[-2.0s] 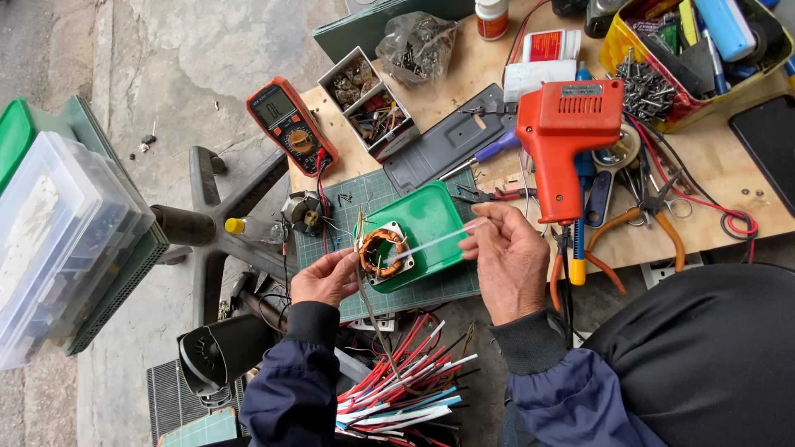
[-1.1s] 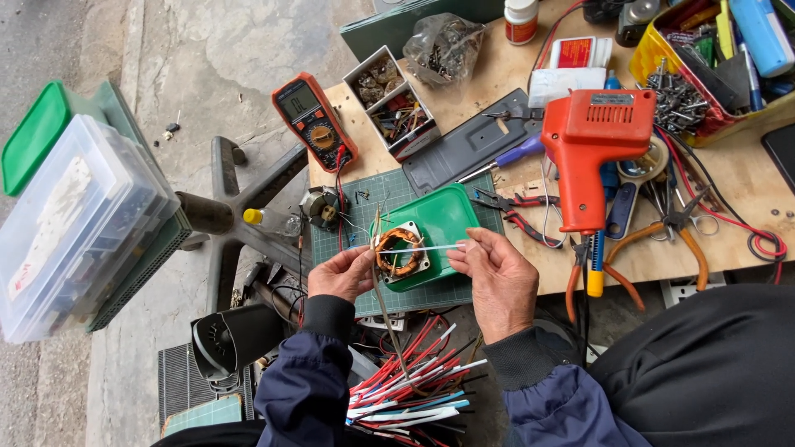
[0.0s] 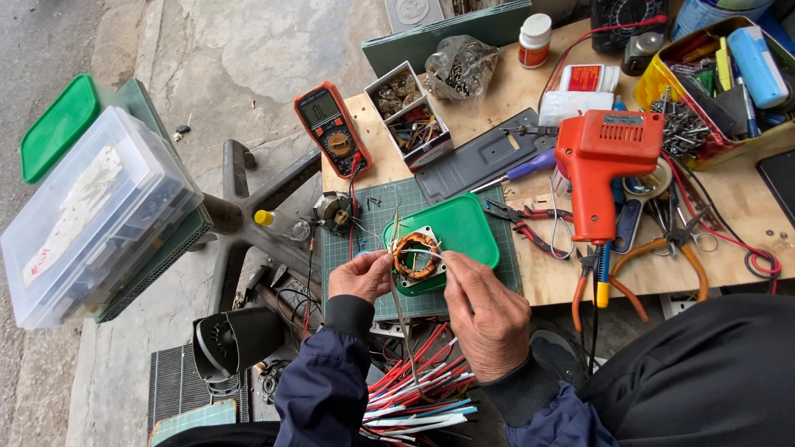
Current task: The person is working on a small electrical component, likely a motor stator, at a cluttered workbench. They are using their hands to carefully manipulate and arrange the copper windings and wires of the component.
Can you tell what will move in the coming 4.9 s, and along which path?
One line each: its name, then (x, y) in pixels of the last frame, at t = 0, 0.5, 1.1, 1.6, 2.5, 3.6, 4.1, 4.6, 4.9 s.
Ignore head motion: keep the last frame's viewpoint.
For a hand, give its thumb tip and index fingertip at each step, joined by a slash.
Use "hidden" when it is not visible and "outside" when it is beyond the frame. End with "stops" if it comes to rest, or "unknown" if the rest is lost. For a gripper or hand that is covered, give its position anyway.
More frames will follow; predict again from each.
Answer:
copper-wound motor stator with lead wires: (416, 256) (417, 256) (418, 257) (416, 257) (416, 258) (418, 258) (417, 255) (400, 254) (399, 254)
white zip tie: (425, 252) (464, 250) (448, 254) (447, 254) (445, 257) (450, 272) (426, 301) (387, 328) (389, 328)
left hand: (391, 256)/(391, 257) (392, 257)/(390, 257) (394, 258)/(387, 256) (393, 258)/(386, 257) (394, 258)/(388, 256) (395, 266)/(386, 260) (397, 263)/(385, 256) (376, 261)/(375, 257) (374, 261)/(375, 257)
right hand: (453, 269)/(445, 254) (503, 254)/(498, 244) (486, 257)/(483, 245) (483, 258)/(480, 245) (466, 256)/(466, 243) (486, 260)/(482, 240) (451, 280)/(442, 266) (426, 281)/(420, 259) (418, 283)/(419, 257)

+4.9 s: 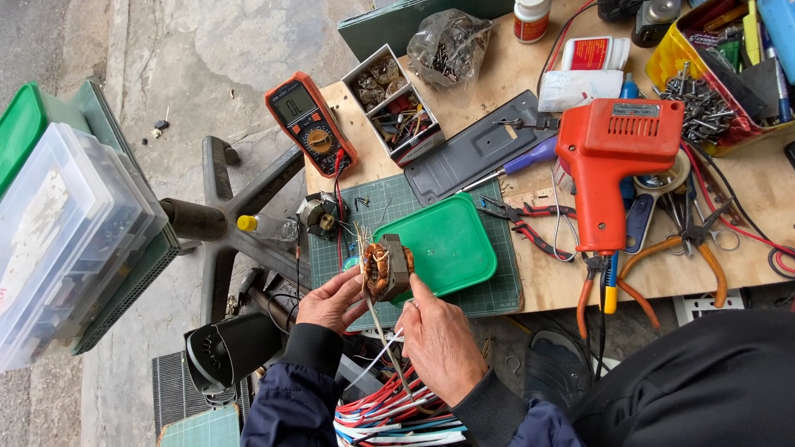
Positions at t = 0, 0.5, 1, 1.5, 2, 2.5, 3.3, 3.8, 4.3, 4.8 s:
copper-wound motor stator with lead wires: (388, 269) (390, 269) (388, 273) (396, 270) (399, 269) (423, 270) (420, 273) (422, 265) stops
white zip tie: (378, 358) (381, 362) (390, 368) (396, 367) (403, 365) (424, 351) (414, 362) (428, 331) (426, 313) (422, 288)
left hand: (361, 277)/(363, 270) (364, 276)/(364, 267) (368, 282)/(368, 270) (373, 279)/(373, 267) (376, 277)/(375, 266) (396, 267)/(394, 258) (391, 269)/(393, 260) stops
right hand: (407, 307)/(408, 275) (411, 309)/(415, 277) (405, 322)/(409, 283) (414, 321)/(419, 279) (420, 319)/(427, 278) (445, 320)/(438, 320) (430, 327)/(438, 301) (440, 296)/(444, 287) (398, 218)/(382, 202) (458, 277)/(454, 254)

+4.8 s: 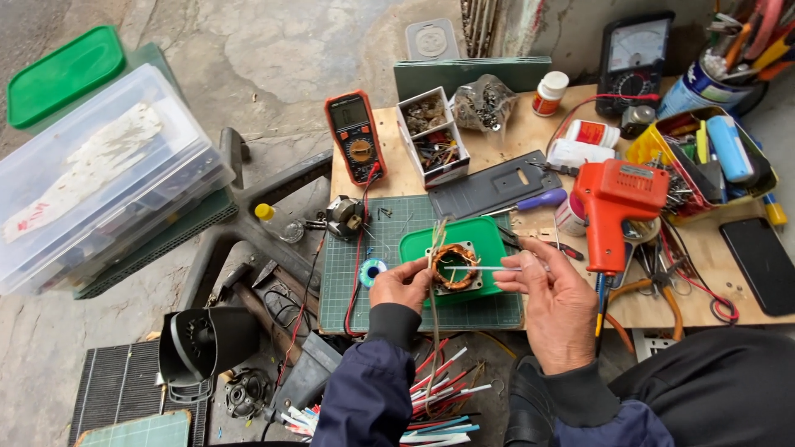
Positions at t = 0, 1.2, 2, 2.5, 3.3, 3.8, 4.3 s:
copper-wound motor stator with lead wires: (455, 267) (453, 269) (453, 268) (471, 261) (469, 260) (453, 267) (451, 269)
white zip tie: (487, 268) (477, 268) (489, 264) (503, 257) (500, 259) (494, 268) (484, 269)
right hand: (526, 258)/(518, 244) (510, 260)/(500, 248) (521, 257)/(511, 242) (525, 259)/(518, 240) (528, 254)/(513, 243) (505, 260)/(516, 241) (476, 268)/(471, 266)

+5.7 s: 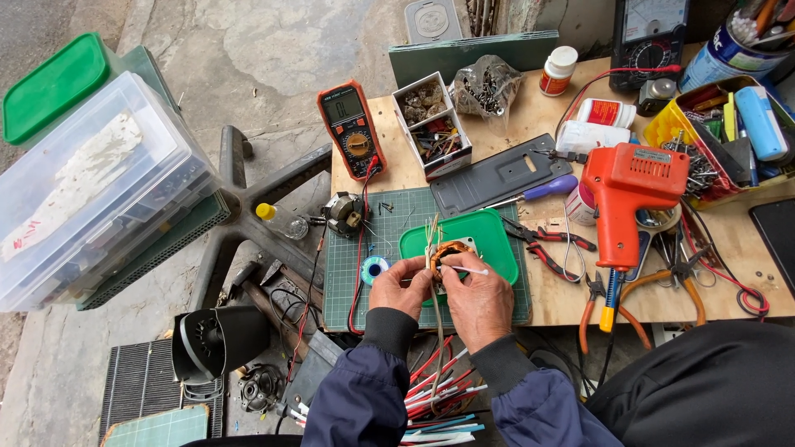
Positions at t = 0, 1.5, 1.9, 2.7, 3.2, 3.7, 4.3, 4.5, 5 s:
copper-wound motor stator with lead wires: (453, 258) (445, 255) (447, 256) (441, 257) stops
white zip tie: (466, 269) (442, 262) (444, 262) (423, 266) (429, 266) (438, 266) stops
left hand: (430, 271)/(428, 261) (417, 273)/(427, 252) (422, 275)/(416, 270) (392, 270)/(393, 274) (380, 251)/(388, 247) (417, 269)/(420, 265) (412, 258)/(410, 259) (413, 257)/(417, 251) (429, 263)/(431, 259)
right hand: (445, 270)/(445, 264) (424, 271)/(428, 264) (423, 269)/(431, 259) (424, 272)/(434, 259) (423, 272)/(434, 258) (425, 272)/(433, 259) (423, 270)/(428, 260) (424, 271)/(428, 260) (448, 270)/(445, 259)

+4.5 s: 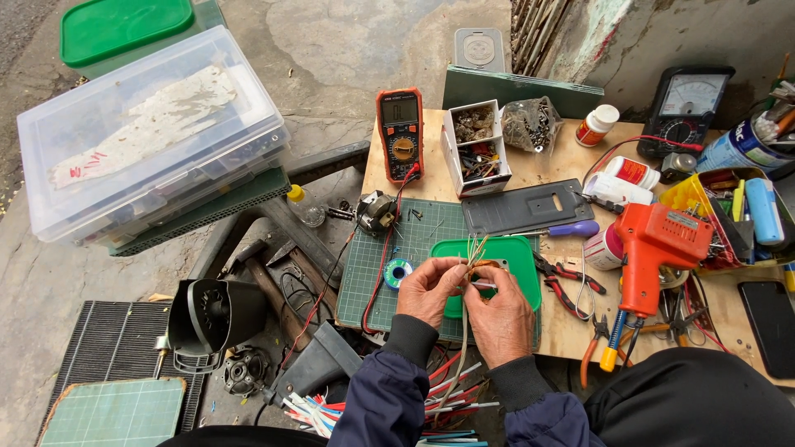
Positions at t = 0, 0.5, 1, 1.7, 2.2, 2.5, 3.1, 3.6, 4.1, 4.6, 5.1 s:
left hand: (462, 269)/(464, 263) (478, 277)/(478, 274) (474, 280)/(471, 285) (472, 282)/(471, 285) (474, 284)/(472, 287) (474, 282)/(471, 287) (473, 281)/(469, 286) (470, 282)/(472, 286) (477, 278)/(473, 273) (481, 285)/(481, 276) (479, 283)/(478, 278)
right hand: (468, 284)/(473, 275) (494, 287)/(488, 276) (502, 283)/(490, 274) (498, 284)/(486, 276) (499, 285)/(485, 276) (498, 284)/(483, 276) (497, 284)/(482, 277) (496, 284)/(481, 277) (492, 283)/(492, 260) (492, 282)/(496, 257) (502, 285)/(505, 264)

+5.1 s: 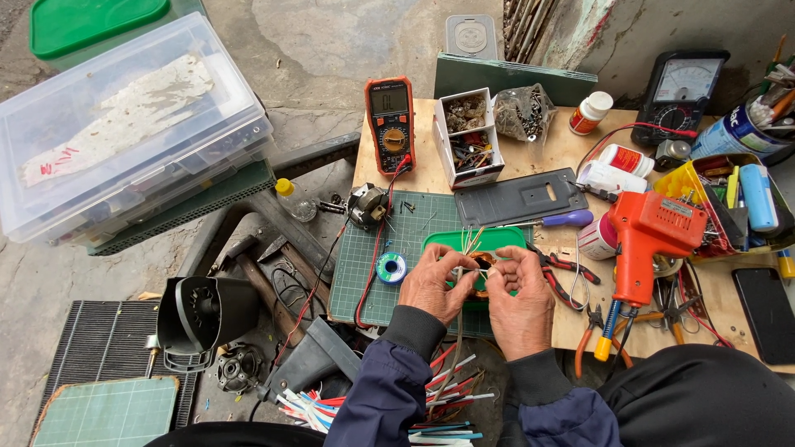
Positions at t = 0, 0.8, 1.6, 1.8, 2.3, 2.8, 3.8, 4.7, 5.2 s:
left hand: (473, 274)/(472, 269) (478, 273)/(474, 268) (475, 270)/(465, 254) (467, 284)/(447, 272) (463, 274)/(450, 279) (464, 276)/(453, 280) stops
right hand: (496, 276)/(499, 254) (487, 268)/(486, 271) (491, 269)/(491, 268) (488, 268)/(486, 270) (489, 271)/(488, 273) (491, 271)/(492, 272) (493, 268)/(491, 270) (494, 264)/(492, 272) (479, 262)/(477, 266)

